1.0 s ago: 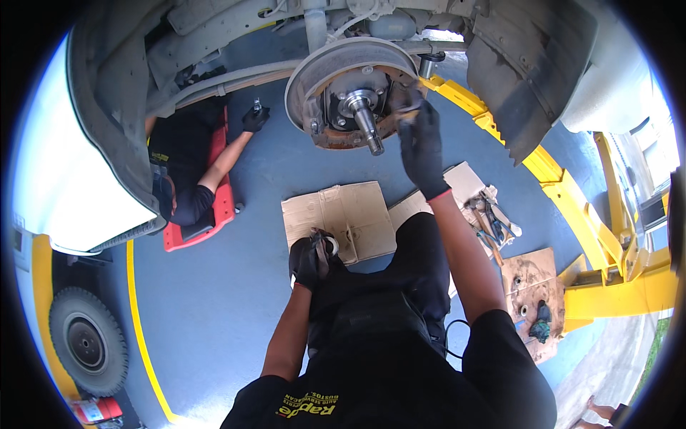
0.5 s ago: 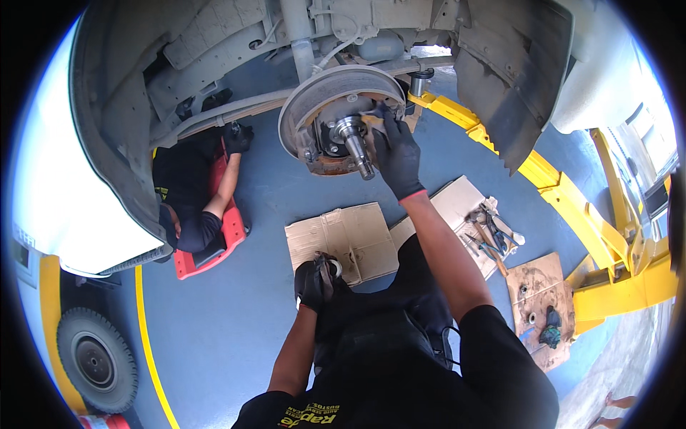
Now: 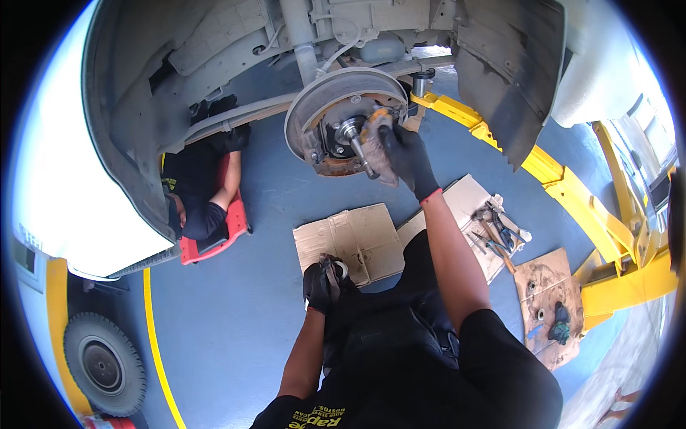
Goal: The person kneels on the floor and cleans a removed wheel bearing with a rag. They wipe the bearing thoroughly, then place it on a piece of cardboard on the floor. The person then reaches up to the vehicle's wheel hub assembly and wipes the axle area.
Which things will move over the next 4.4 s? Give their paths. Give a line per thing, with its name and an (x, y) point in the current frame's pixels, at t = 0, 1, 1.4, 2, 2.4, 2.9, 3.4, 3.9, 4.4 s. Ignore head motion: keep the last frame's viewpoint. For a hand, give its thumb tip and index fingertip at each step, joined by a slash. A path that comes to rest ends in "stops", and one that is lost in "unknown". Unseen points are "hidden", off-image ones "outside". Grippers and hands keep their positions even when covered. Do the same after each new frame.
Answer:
small gray rag with orange stains: (375, 142) (347, 143) (339, 141) (367, 164) (351, 156) (458, 221) (488, 265) stops
dark reddish-gray rag: (330, 279) (329, 276) (334, 272) (334, 269) (338, 267) (323, 274) (410, 249) (433, 234) (465, 256)
metal wheel bearing: (340, 269) (339, 269) (343, 266) (344, 264) (348, 264) (333, 265) (430, 237) (467, 271) (480, 279)
left hand: (332, 263)/(338, 263) (330, 266)/(336, 264) (332, 262)/(340, 262) (337, 263)/(337, 255) (338, 265)/(337, 255) (326, 267)/(331, 263) (416, 232)/(419, 225) (417, 208)/(431, 212) (458, 242)/(464, 240)
right hand: (376, 136)/(375, 132) (352, 151)/(354, 137) (347, 147)/(352, 138) (359, 142)/(362, 137) (349, 141)/(345, 136) (444, 203)/(439, 204) (436, 255)/(444, 217) (465, 265)/(465, 258) (472, 275)/(461, 272)

